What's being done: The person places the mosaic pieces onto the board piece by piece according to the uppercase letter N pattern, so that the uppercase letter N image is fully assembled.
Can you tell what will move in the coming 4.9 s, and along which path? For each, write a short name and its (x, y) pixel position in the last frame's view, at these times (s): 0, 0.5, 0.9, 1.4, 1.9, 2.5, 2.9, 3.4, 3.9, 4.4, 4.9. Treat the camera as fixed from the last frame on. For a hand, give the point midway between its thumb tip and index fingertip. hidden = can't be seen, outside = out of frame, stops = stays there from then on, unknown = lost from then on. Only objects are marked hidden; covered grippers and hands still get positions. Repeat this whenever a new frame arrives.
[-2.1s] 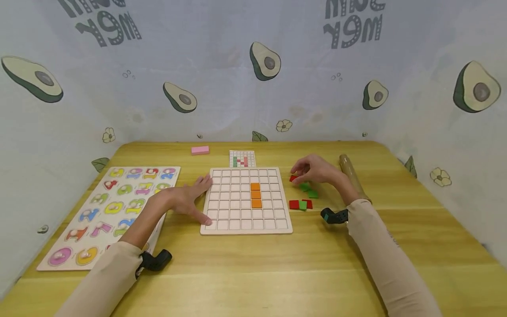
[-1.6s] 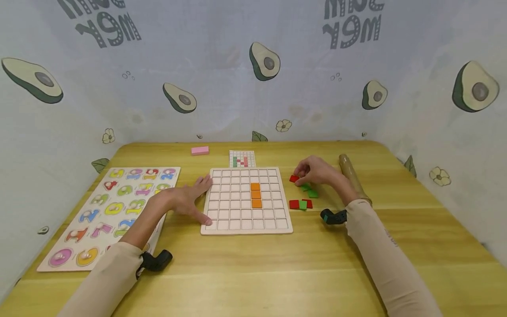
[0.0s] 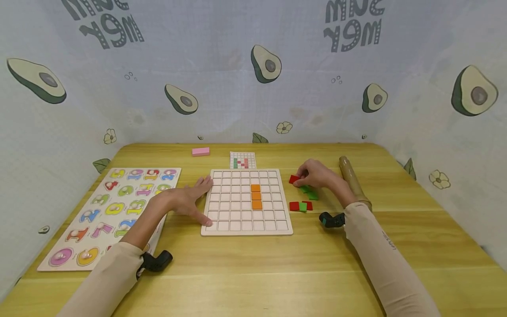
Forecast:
red square mosaic tile: (294, 180) (292, 180) (291, 182) (285, 186) (278, 193) (273, 198) (270, 203) (267, 207) (263, 211) (260, 214) (259, 215)
right hand: (306, 185) (304, 182) (301, 181) (296, 185) (292, 192) (285, 197) (281, 201) (278, 206) (274, 209) (271, 212) (270, 213)

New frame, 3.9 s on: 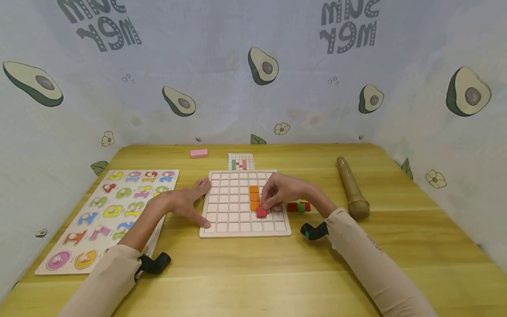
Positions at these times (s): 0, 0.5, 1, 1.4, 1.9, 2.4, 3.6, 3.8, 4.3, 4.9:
right hand: (272, 210) (269, 213) (268, 214) (268, 214) (268, 213) (272, 208) (299, 205) stops

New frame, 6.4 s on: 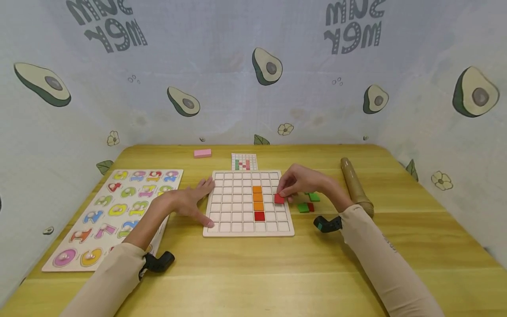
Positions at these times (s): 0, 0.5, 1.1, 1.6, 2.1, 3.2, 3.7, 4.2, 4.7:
red square mosaic tile: (280, 198) (274, 199) (264, 200) (257, 201) (251, 202) (248, 206) stops
right hand: (289, 196) (284, 196) (275, 197) (269, 199) (263, 202) (258, 205) (258, 207) (258, 208) (274, 203)

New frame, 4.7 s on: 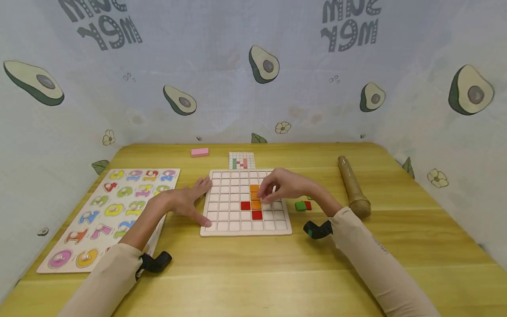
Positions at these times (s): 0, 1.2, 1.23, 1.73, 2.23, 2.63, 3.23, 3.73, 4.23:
red square mosaic tile: (308, 205) (308, 205) (308, 205) (301, 199) (297, 196) (297, 195) (294, 193) (292, 189) (289, 187)
green square mosaic tile: (300, 205) (300, 205) (300, 205) (294, 202) stops
right hand: (271, 202) (311, 203) (311, 203) (309, 202) (308, 198) (307, 198) (305, 194) (302, 193) (298, 188)

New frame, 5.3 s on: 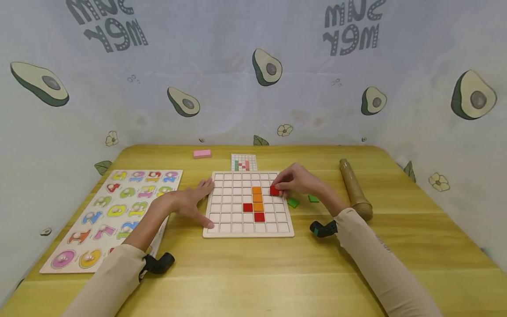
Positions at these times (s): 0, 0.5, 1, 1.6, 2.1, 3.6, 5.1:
red square mosaic tile: (274, 190) (263, 190) (251, 190) (240, 192) (237, 192) (236, 199) (236, 199)
right hand: (284, 188) (272, 188) (260, 188) (249, 190) (246, 191) (245, 197) (307, 182)

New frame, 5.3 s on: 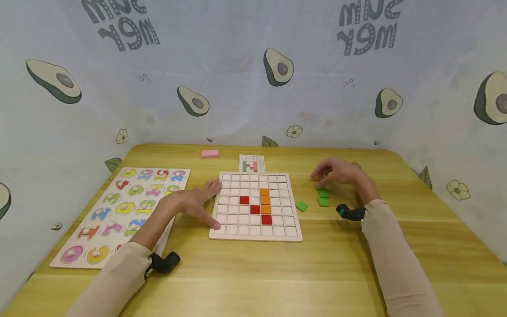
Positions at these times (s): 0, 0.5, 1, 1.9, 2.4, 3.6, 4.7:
green square mosaic tile: (318, 185) (318, 185) (319, 186) (319, 184) (311, 182) (280, 177) (247, 181)
right hand: (323, 183) (330, 185) (330, 185) (329, 185) (322, 181) (290, 174) (257, 180)

